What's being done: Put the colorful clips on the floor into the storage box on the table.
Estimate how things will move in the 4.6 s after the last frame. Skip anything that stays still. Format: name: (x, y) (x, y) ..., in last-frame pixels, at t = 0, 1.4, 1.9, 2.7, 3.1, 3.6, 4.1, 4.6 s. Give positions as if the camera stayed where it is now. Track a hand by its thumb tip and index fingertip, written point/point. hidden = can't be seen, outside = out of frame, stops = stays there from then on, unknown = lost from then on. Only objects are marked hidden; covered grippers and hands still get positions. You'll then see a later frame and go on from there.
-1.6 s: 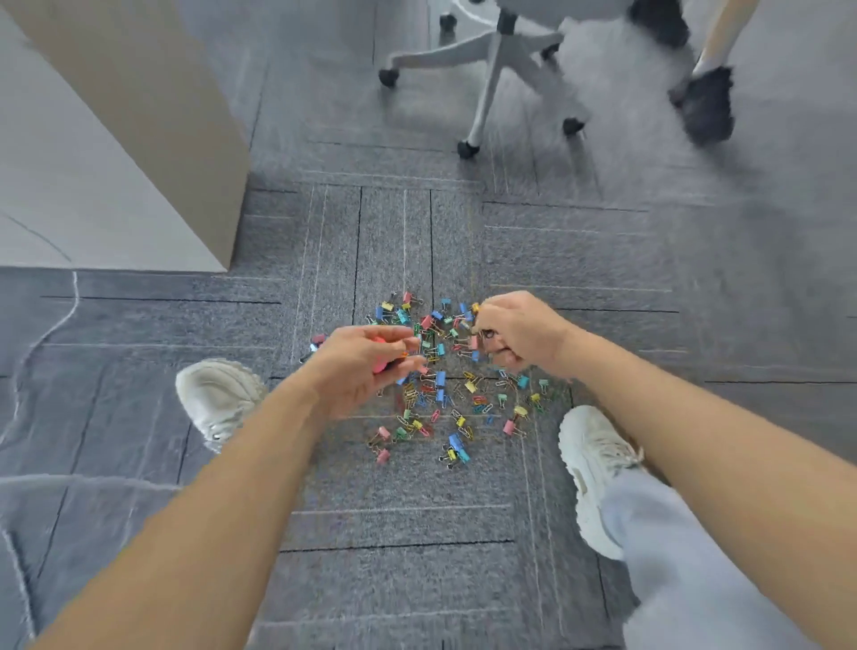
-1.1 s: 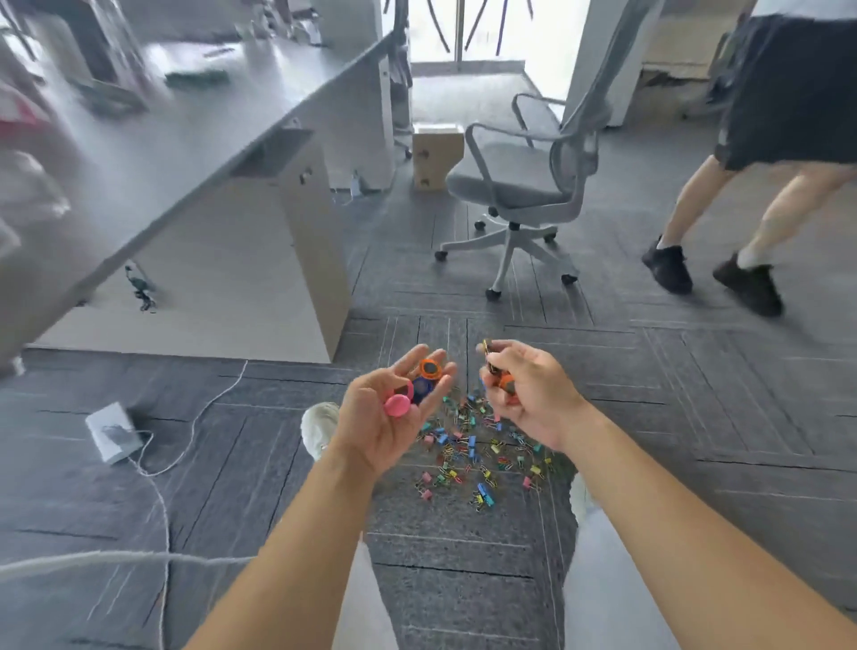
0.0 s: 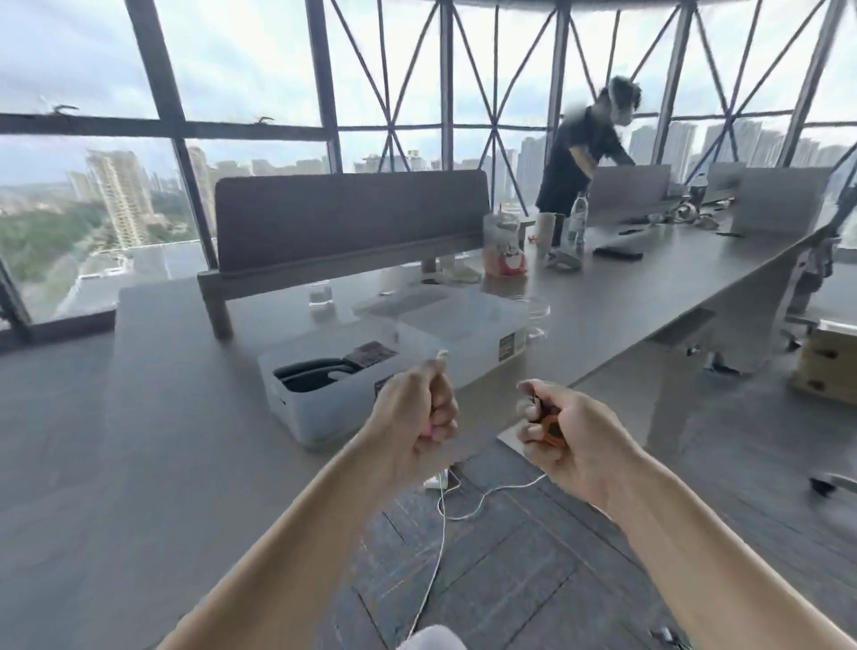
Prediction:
handful of orange and dark small stationery: (542, 417) (369, 329) hidden hidden hidden hidden hidden hidden
left hand: (445, 359)/(432, 395) (339, 332)/(344, 333) (354, 330)/(354, 328) (719, 460)/(724, 464) outside outside outside outside
right hand: (529, 391)/(521, 392) (356, 313)/(348, 318) (361, 335)/(361, 334) (748, 453)/(730, 460) outside outside outside outside

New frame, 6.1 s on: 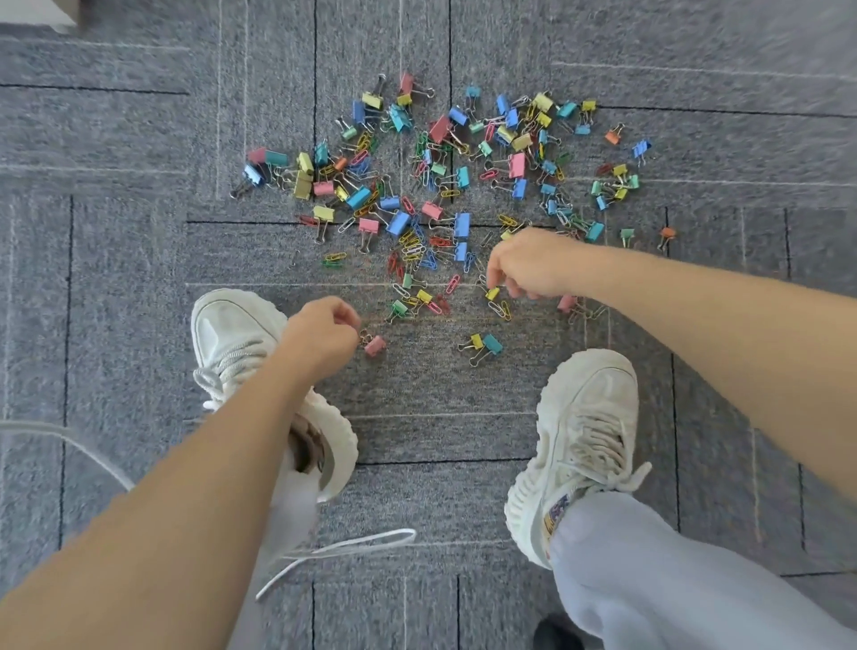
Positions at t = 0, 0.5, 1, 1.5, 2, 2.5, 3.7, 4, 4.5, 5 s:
bunch of blue, teal, yellow and pink binder clips: hidden (489, 345) (538, 307) (556, 269) (494, 289) (539, 296) (517, 236) (540, 246) (547, 254) (604, 255)
bunch of small yellow, pink and green binder clips: hidden (378, 343) (430, 360) (452, 347) (471, 336) (430, 336) (410, 284) (389, 283) (387, 276) (445, 280)
left hand: (343, 331)/(363, 327) (383, 341)/(370, 345) (416, 350)/(423, 348) (472, 320)/(466, 335) (487, 337)/(473, 340) (430, 329)/(429, 315) (432, 289)/(414, 286) (405, 287)/(390, 288) (405, 278)/(393, 272) (456, 261)/(454, 263)
right hand: (514, 269)/(493, 283) (487, 355)/(490, 331) (501, 321)/(517, 313) (569, 245)/(553, 253) (480, 290)/(499, 284) (527, 295)/(533, 274) (499, 236)/(517, 235) (524, 222)/(529, 227) (535, 220)/(521, 225) (593, 220)/(590, 201)

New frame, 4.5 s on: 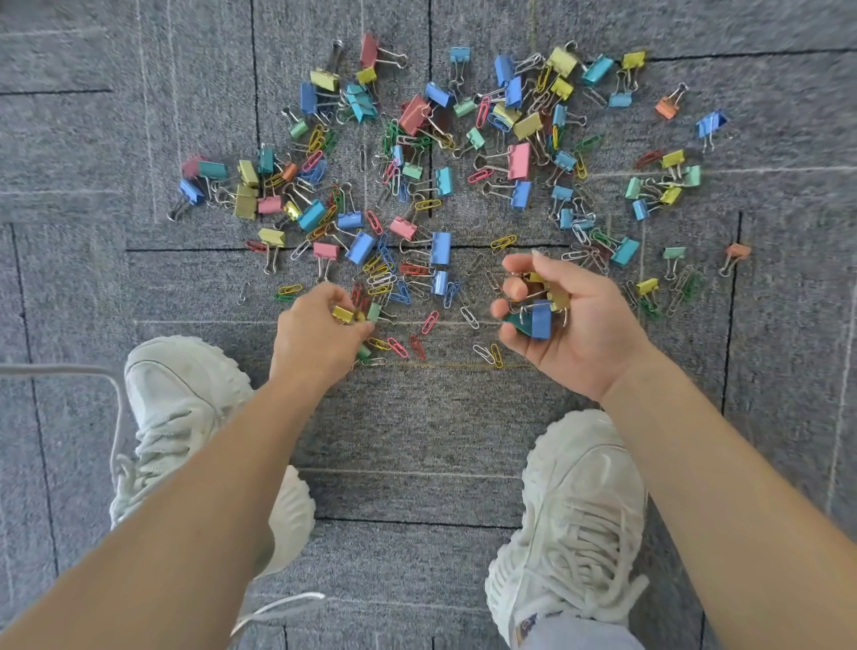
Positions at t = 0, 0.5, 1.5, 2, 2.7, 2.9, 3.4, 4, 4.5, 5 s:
bunch of blue, teal, yellow and pink binder clips: (537, 311) (619, 320) (632, 335) (645, 347) (572, 326) (603, 350) (660, 321) (629, 306) (618, 298) (608, 292)
bunch of small yellow, pink and green binder clips: (347, 315) (404, 336) (373, 320) (360, 312) (339, 345) (355, 362) (390, 369) (342, 376) (319, 338) (351, 351)
pink binder clip: (569, 336) (569, 336) (569, 336) (569, 336) (556, 326) (578, 318) (666, 287) (621, 285) hidden hidden
left hand: (371, 316)/(354, 310) (421, 309)/(416, 314) (386, 300)/(355, 308) (397, 312)/(378, 308) (376, 343)/(372, 323) (387, 360)/(382, 329) (418, 319)/(405, 345) (383, 336)/(358, 349) (370, 347)/(336, 353) (384, 354)/(363, 370)
right hand: (523, 260)/(502, 269) (609, 262)/(601, 241) (609, 309)/(642, 331) (625, 315)/(631, 305) (545, 326)/(560, 313) (561, 308)/(569, 327) (655, 271)/(627, 295) (622, 261)/(610, 272) (564, 270)/(592, 296) (569, 294)/(583, 314)

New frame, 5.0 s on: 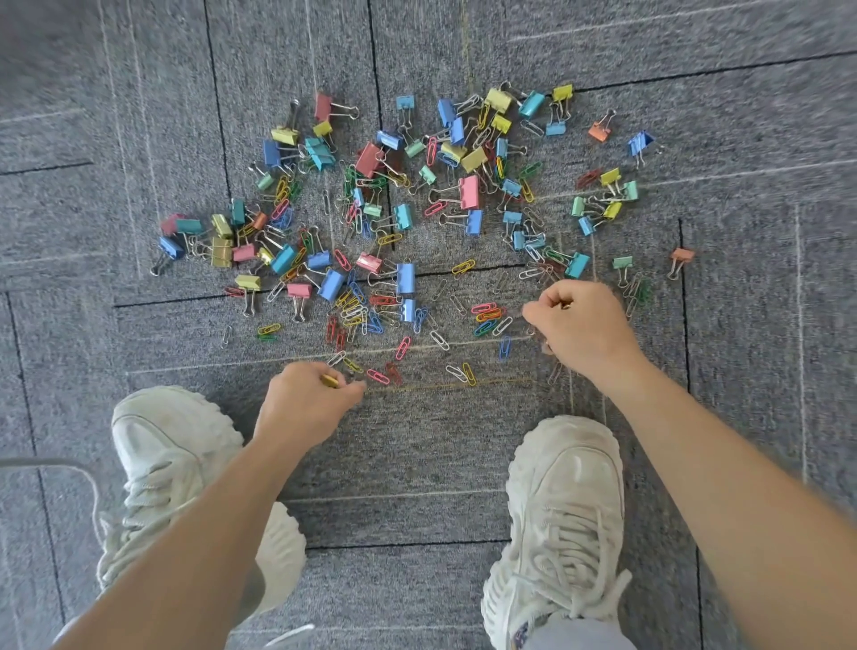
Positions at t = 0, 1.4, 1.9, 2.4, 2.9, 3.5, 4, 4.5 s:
bunch of blue, teal, yellow and pink binder clips: (562, 306) hidden (626, 275) (621, 266) (583, 263) (617, 275) (602, 348) (598, 372)
bunch of small yellow, pink and green binder clips: (329, 382) hidden hidden (395, 288) (417, 302) (444, 318) hidden hidden
blue binder clip: (406, 279) (406, 279) (374, 276) (370, 277) stops
left hand: (362, 382)/(343, 399) (382, 327)/(403, 277) (360, 326)/(362, 303) (413, 284)/(386, 287) (441, 267)/(425, 289) (466, 307)/(458, 343) (461, 356)/(465, 328) (463, 363)/(472, 342)
right hand: (527, 310)/(541, 328) (575, 262)/(585, 234) (599, 280)/(608, 286) (592, 250)/(593, 257) (583, 266)/(568, 237) (587, 260)/(606, 259) (574, 321)/(560, 315) (575, 337)/(534, 310)

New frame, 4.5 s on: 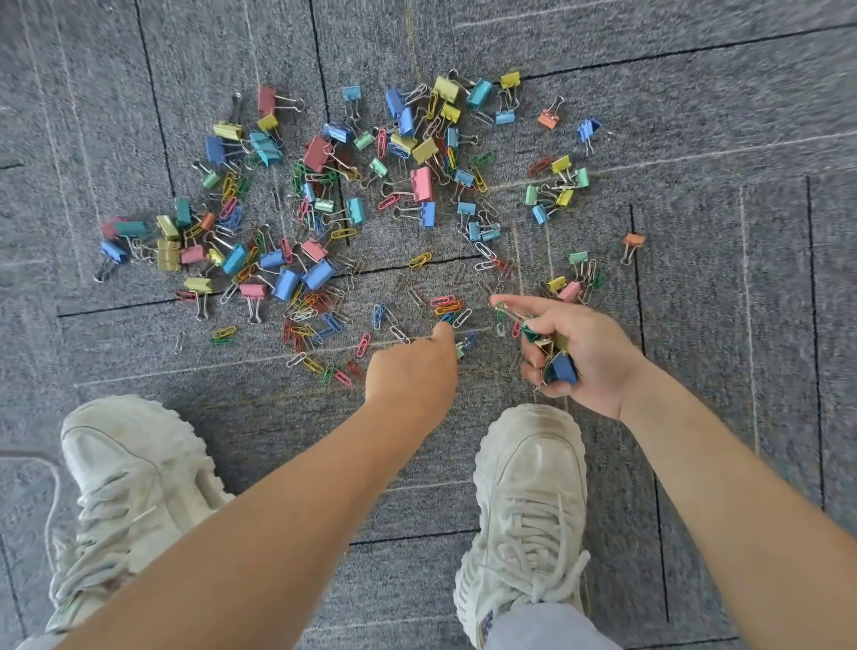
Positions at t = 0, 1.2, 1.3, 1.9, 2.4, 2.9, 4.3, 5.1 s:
bunch of blue, teal, yellow and pink binder clips: (553, 359) (526, 361) (531, 362) (528, 357) (537, 354) (538, 354) (569, 349) (452, 297)
bunch of small yellow, pink and green binder clips: hidden (433, 358) (433, 359) (439, 330) (424, 347) (426, 345) (402, 316) (309, 338)
left hand: (425, 357)/(433, 335) (471, 303)/(468, 320) (475, 308)/(463, 323) (499, 334)/(478, 334) (470, 298)/(458, 311) (459, 291)/(453, 298) (435, 323)/(445, 316) (312, 247)/(314, 298)
right hand: (531, 326)/(489, 301) (491, 336)/(475, 338) (495, 333)/(479, 336) (494, 336)/(488, 352) (494, 332)/(484, 342) (504, 327)/(484, 333) (527, 331)/(519, 334) (406, 240)/(419, 278)

